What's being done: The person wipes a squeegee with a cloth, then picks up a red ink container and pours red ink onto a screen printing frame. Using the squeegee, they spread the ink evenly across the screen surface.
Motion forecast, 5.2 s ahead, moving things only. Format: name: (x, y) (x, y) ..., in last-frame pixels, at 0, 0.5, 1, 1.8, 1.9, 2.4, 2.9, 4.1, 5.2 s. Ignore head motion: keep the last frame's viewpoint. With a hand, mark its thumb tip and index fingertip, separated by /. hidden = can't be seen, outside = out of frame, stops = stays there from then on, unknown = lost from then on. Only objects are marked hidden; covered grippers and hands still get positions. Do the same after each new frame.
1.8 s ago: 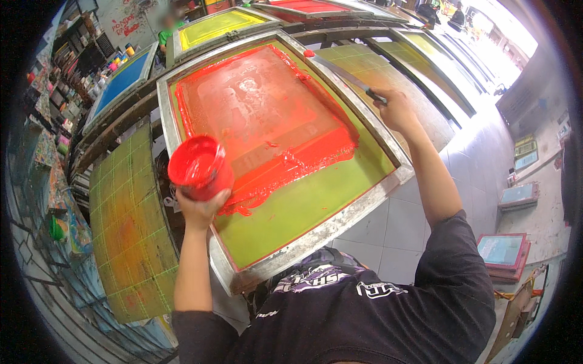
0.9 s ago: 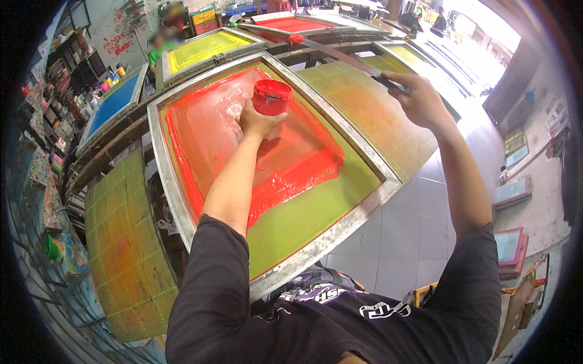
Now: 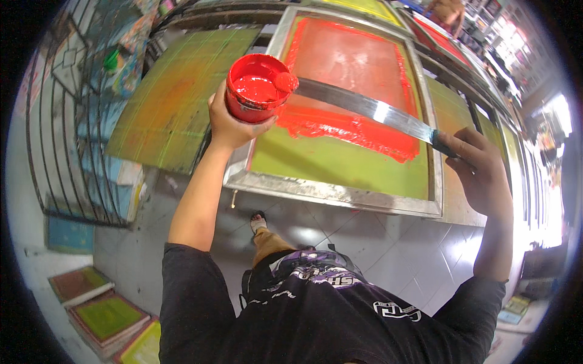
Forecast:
red plastic ink cup: (257, 88) (225, 120) (242, 116) (237, 112) (235, 112) (237, 113) (226, 103) (235, 125) (242, 133)
long metal spatula with teal handle: (381, 112) (341, 134) (335, 141) (332, 152) (332, 152) (344, 161) (362, 168) (353, 140) (365, 138)
left hand: (275, 116)/(246, 76) (239, 146)/(208, 108) (251, 145)/(229, 98) (249, 140)/(222, 100) (249, 140)/(221, 101) (250, 138)/(219, 99) (244, 127)/(219, 96) (245, 154)/(222, 112) (247, 156)/(225, 103)
right hand: (453, 159)/(440, 137) (427, 163)/(403, 142) (418, 173)/(401, 148) (395, 178)/(383, 184) (396, 179)/(385, 186) (412, 183)/(403, 196) (428, 192)/(414, 200) (393, 200)/(399, 183) (449, 161)/(435, 130)

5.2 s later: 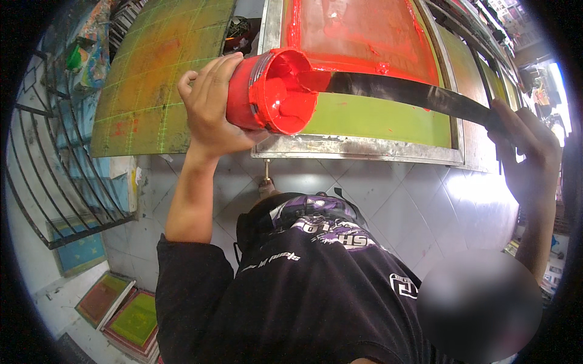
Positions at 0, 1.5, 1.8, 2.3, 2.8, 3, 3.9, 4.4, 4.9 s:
red plastic ink cup: (271, 92) (283, 104) (287, 96) (286, 97) (292, 100) (286, 100) (284, 84) (289, 93) (275, 84)
long metal spatula with teal handle: (419, 95) (429, 101) (432, 97) (432, 93) (432, 61) (422, 53) (440, 72) (441, 118) (424, 89)
left hand: (278, 119)/(244, 56) (291, 133)/(256, 74) (288, 128)/(258, 71) (288, 128)/(261, 69) (286, 136)/(276, 74) (285, 142)/(278, 78) (284, 116)/(258, 53) (289, 124)/(263, 64) (289, 119)/(249, 62)
right hand: (501, 131)/(494, 101) (512, 131)/(502, 99) (524, 131)/(511, 98) (521, 122)/(510, 92) (512, 70)/(513, 60) (504, 52)/(502, 39) (515, 104)/(509, 81) (515, 133)/(507, 104) (508, 123)/(502, 97)

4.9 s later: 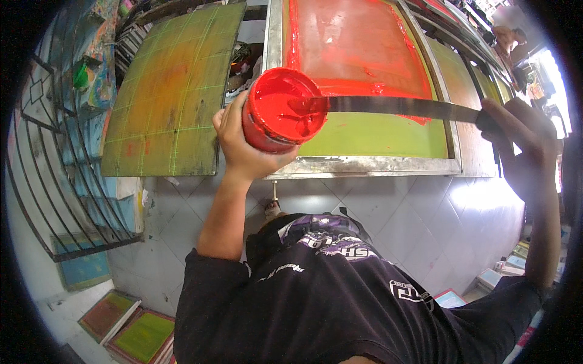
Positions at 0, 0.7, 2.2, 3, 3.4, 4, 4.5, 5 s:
red plastic ink cup: (281, 110) (266, 110) (235, 121) (227, 125) (231, 127) (234, 127) (238, 123) (352, 44)
long metal spatula with teal handle: (414, 107) (421, 128) (445, 94) (438, 83) (435, 72) (429, 61) (439, 62) (453, 58)
left hand: (295, 142)/(258, 91) (289, 140)/(253, 100) (258, 137)/(226, 118) (251, 141)/(215, 123) (256, 144)/(215, 123) (257, 142)/(221, 123) (261, 140)/(221, 119) (363, 71)/(346, 37)
right hand: (494, 128)/(486, 106) (436, 183)/(425, 175) (455, 127)/(452, 116) (449, 112)/(443, 104) (445, 97)/(439, 90) (435, 88)/(433, 77) (449, 92)/(447, 81) (471, 101)/(469, 86)

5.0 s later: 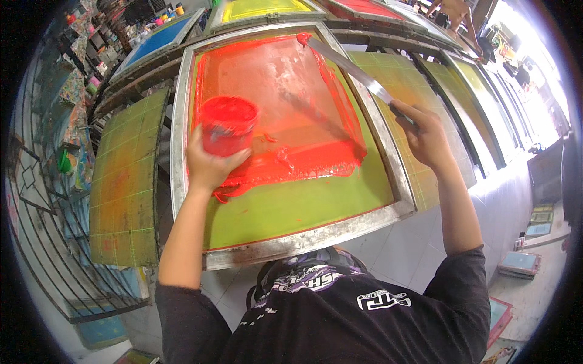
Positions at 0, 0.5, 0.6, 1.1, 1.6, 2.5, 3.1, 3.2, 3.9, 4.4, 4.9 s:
red plastic ink cup: (228, 126) (262, 91) (249, 94) (149, 198) (140, 262) (153, 257) (156, 256) (156, 257) (151, 259) stops
long metal spatula with teal handle: (363, 77) (367, 85) (356, 85) (217, 148) (176, 238) (203, 279) (205, 272) (204, 272) (205, 273) (200, 275) (193, 285)
left hand: (247, 150)/(222, 120) (277, 117)/(253, 84) (265, 122)/(239, 86) (176, 213)/(135, 197) (164, 269)/(130, 263) (174, 268)/(139, 258) (177, 266)/(143, 257) (176, 267)/(142, 258) (170, 265)/(140, 258) (169, 264)/(138, 256) (170, 264)/(138, 252)
right hand: (402, 121)/(393, 103) (427, 138)/(415, 116) (421, 133)/(411, 110) (297, 146)/(276, 132) (226, 243)/(206, 234) (250, 321)/(231, 307) (251, 316)/(233, 303) (252, 316)/(234, 302) (252, 312)/(233, 299) (248, 315)/(226, 301) (241, 330)/(212, 314)

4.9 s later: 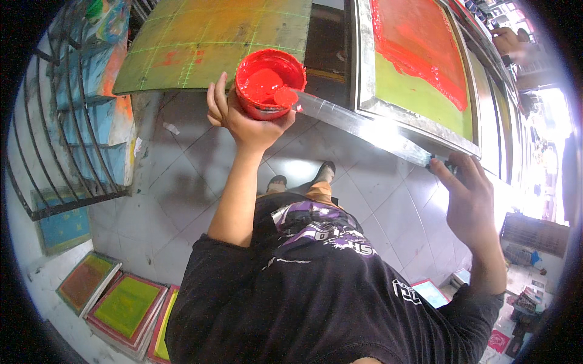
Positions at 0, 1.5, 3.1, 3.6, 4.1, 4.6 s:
long metal spatula with teal handle: (373, 132) (340, 125) (337, 99) (333, 87) (355, 83) (333, 93)
left hand: (293, 108)/(248, 76) (290, 105)/(242, 70) (286, 105)/(228, 71) (288, 102)/(231, 70) stops
right hand: (455, 183)/(434, 161) (388, 182)/(381, 161) (378, 162)/(384, 138) (361, 164)/(362, 135) (367, 160)/(358, 118) (355, 145)/(350, 113)

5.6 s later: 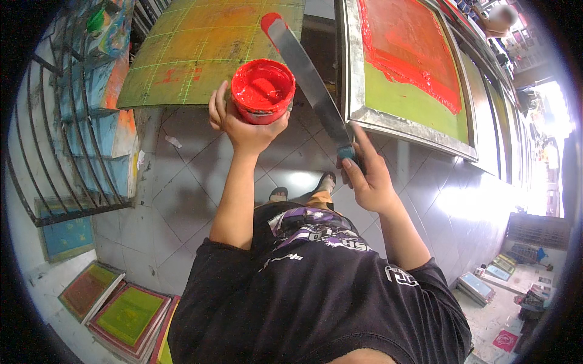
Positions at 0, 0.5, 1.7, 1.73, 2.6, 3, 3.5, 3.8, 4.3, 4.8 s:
long metal spatula with teal handle: (320, 98) (345, 120) (355, 143) (355, 143) (314, 123) (328, 140) (347, 156) (357, 170) (374, 140) (373, 118)
right hand: (348, 163)/(349, 127) (370, 180)/(363, 158) (407, 188)/(393, 167) (410, 189)/(396, 167) (348, 160)/(336, 138) (365, 174)/(351, 151) (388, 191)/(373, 169) (402, 198)/(386, 176) (399, 194)/(395, 168) (407, 175)/(404, 152)

